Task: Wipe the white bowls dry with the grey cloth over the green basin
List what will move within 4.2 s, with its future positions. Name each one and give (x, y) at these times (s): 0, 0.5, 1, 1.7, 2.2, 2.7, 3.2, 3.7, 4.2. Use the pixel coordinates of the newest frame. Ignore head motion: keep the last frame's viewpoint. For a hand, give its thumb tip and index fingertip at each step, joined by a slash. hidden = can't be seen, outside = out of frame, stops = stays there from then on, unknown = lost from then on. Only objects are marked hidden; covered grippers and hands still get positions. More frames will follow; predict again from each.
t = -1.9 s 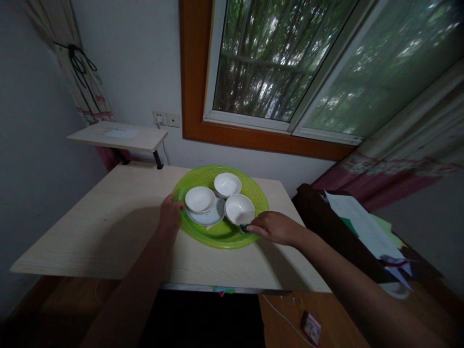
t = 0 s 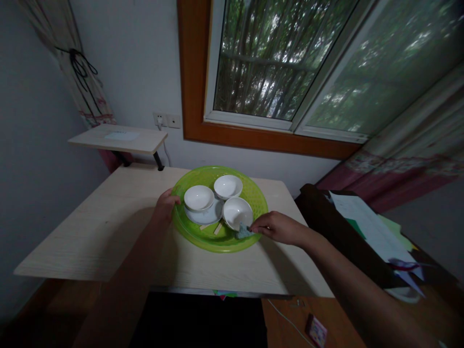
grey cloth: (244, 232) (261, 195) (252, 203) (254, 195) (245, 183) (247, 184) (260, 208) (249, 191) (245, 184)
right hand: (255, 230)/(250, 235) (276, 192)/(270, 188) (259, 199)/(261, 197) (257, 194)/(261, 192) (246, 182)/(249, 179) (248, 184)/(248, 177) (261, 210)/(264, 204) (251, 190)/(256, 187) (246, 183)/(249, 180)

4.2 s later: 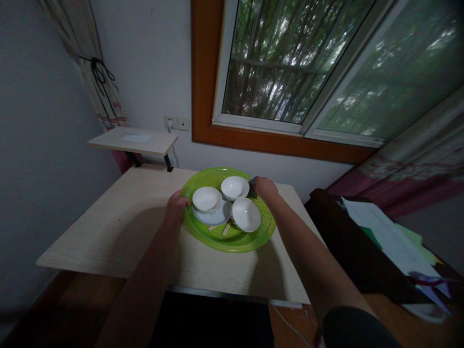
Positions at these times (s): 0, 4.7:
grey cloth: (253, 187) (206, 224)
right hand: (254, 186)/(257, 183) (196, 249)/(209, 239)

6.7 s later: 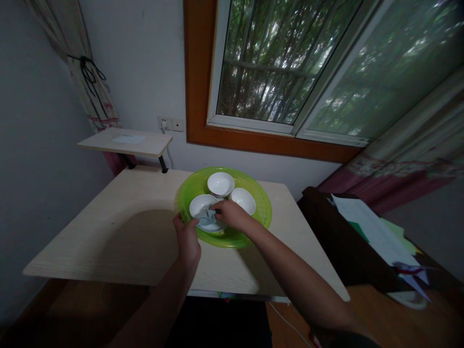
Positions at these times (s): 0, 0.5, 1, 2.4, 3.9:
grey cloth: (207, 217) (217, 221) (209, 213) (194, 221) (227, 248)
white bowl: (203, 207) (210, 211) (215, 219) (235, 212) (235, 216)
white bowl: (220, 185) (218, 185) (212, 187) (202, 199) (200, 206)
white bowl: (243, 202) (241, 200) (238, 194) (226, 190) (220, 193)
white plate: (209, 221) (209, 220) (214, 226) (221, 231) (220, 227)
left hand: (197, 219)/(185, 212) (187, 189)/(185, 192) (189, 217)/(190, 213) (184, 213)/(187, 215) (180, 202)/(182, 205)
right hand: (217, 216)/(210, 214) (227, 220)/(220, 217) (220, 214)/(214, 211) (190, 213)/(185, 220) (224, 248)/(229, 252)

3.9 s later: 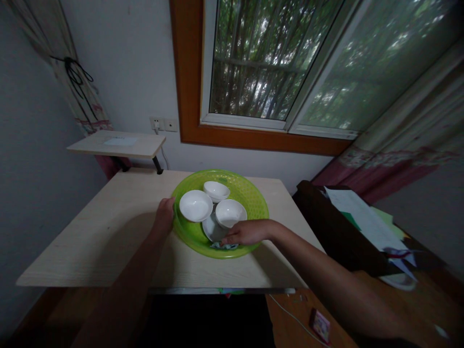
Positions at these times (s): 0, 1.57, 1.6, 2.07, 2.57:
grey cloth: (225, 245) (186, 226) (186, 225) (190, 216) (189, 214)
right hand: (222, 245)/(226, 249) (186, 230)/(180, 221) (186, 228)/(180, 219) (194, 230)/(188, 214) (199, 223)/(194, 220)

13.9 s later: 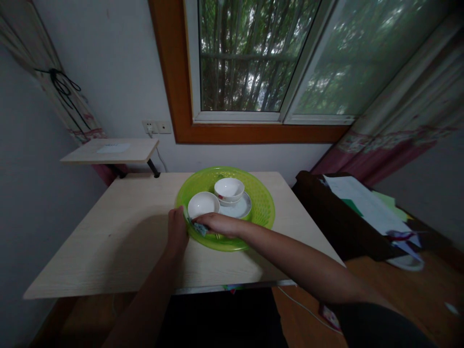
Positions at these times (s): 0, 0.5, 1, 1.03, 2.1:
grey cloth: (200, 227) (214, 237) (226, 239) (222, 239) hidden
white bowl: (204, 206) (202, 207) (208, 216) stops
right hand: (195, 222)/(190, 230) (205, 235)/(208, 240) (218, 237)/(218, 242) (215, 236)/(214, 242) (252, 224)/(256, 230)

